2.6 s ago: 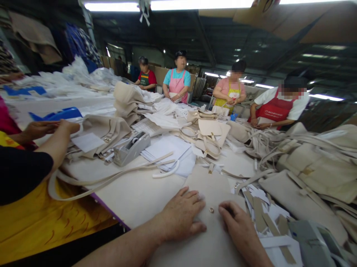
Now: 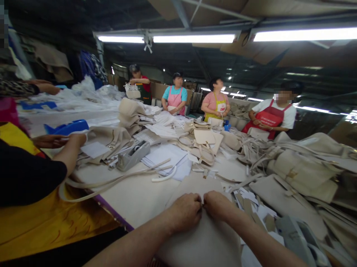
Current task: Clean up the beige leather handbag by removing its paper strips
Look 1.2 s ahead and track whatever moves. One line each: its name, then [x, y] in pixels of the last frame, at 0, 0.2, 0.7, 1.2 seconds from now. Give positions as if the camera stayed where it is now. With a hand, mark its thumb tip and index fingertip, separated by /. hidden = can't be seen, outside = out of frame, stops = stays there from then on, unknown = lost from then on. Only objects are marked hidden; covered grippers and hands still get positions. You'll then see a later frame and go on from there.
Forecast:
left hand: [201, 214]/[201, 212] [197, 216]/[195, 207] [185, 214]/[181, 191] [184, 217]/[179, 193]

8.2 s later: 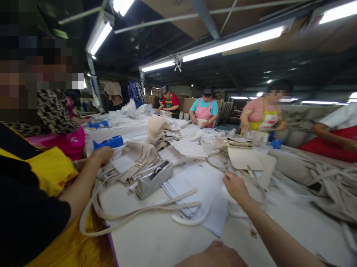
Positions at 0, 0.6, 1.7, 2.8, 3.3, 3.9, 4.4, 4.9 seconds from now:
white tissue paper sheet: [198, 187] [276, 238] outside outside outside outside outside outside
right hand: [225, 178]/[223, 181] [304, 221]/[299, 226] outside outside outside outside outside/[264, 266] outside

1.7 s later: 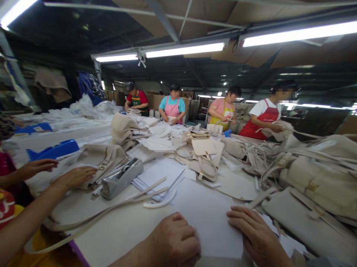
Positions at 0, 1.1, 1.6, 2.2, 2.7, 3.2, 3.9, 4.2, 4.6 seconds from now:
white tissue paper sheet: [205, 219] [188, 233] [193, 231] [190, 262] [203, 248] [202, 247] [197, 245] [198, 243] [202, 241]
left hand: [199, 250]/[198, 256] outside unknown
right hand: [242, 228]/[229, 224] [211, 223]/[206, 221] [211, 214]/[207, 212] [209, 222]/[203, 219] [213, 221]/[207, 212] [213, 217]/[210, 219] [211, 220]/[211, 227] [212, 216]/[215, 226] [214, 209]/[217, 225]

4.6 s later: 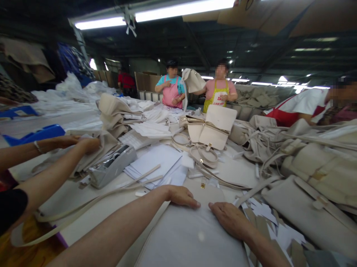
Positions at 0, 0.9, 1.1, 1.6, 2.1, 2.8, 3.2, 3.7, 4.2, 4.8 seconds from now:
white tissue paper sheet: [194, 239] [196, 239] [196, 239] [197, 240] [200, 241] [197, 254] [191, 264] [187, 266] outside outside
left hand: [200, 208]/[191, 210] [201, 203]/[190, 208] [201, 206]/[190, 207] [199, 216]/[206, 210] [204, 261]/[202, 213] outside/[200, 218] outside/[200, 219] stops
right hand: [211, 202]/[213, 218] [223, 206]/[222, 219] [223, 205]/[221, 213] [222, 206]/[223, 219] [221, 216]/[221, 223] [206, 212]/[203, 215] [204, 215]/[200, 216] [203, 240]/[202, 240] stops

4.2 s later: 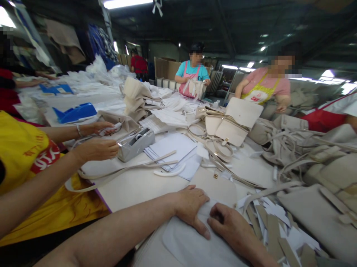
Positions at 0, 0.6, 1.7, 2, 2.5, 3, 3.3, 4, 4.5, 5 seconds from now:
white tissue paper sheet: [194, 239] [194, 240] [197, 237] [204, 231] [210, 229] [210, 230] [210, 231] [208, 230] [215, 220] [219, 218]
left hand: [210, 242]/[212, 204] [210, 242]/[212, 204] [215, 232]/[213, 203] [217, 228]/[213, 201] [218, 229]/[217, 199] [217, 228]/[216, 201] [218, 229]/[214, 202] [215, 228]/[212, 198] [213, 229]/[207, 198] [213, 229]/[206, 198]
right hand: [213, 220]/[213, 220] [215, 220]/[212, 219] [219, 227]/[214, 236] [236, 215]/[230, 216] [235, 194]/[235, 201] [239, 199]/[236, 196] [239, 202]/[232, 199] [224, 200]/[222, 206] [221, 199]/[227, 211] [230, 190]/[228, 191]

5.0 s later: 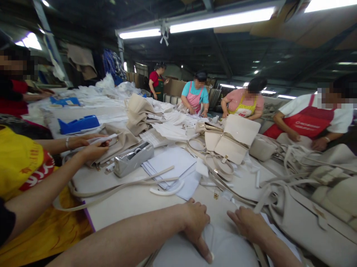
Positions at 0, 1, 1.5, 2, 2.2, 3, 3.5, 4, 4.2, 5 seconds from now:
beige leather handbag: [218, 246] [218, 246] [218, 246] [224, 250] [223, 266] hidden hidden hidden hidden hidden
white tissue paper sheet: [220, 251] [217, 251] [215, 252] [215, 253] [211, 258] outside outside outside outside outside
white foam strip: [210, 184] [211, 207] [226, 226] [226, 226] [226, 226] hidden hidden hidden hidden hidden
left hand: [214, 266]/[206, 224] [215, 265]/[209, 219] [214, 265]/[208, 221] [213, 265]/[209, 221] [213, 264]/[208, 221] outside outside outside outside outside
right hand: [232, 214]/[230, 215] [212, 210]/[207, 208] [225, 199]/[221, 197] [219, 186]/[224, 185] [220, 190]/[222, 194] [223, 231]/[221, 239] [218, 236]/[219, 246] [214, 255]/[215, 265] [211, 255]/[213, 264] [214, 254]/outside

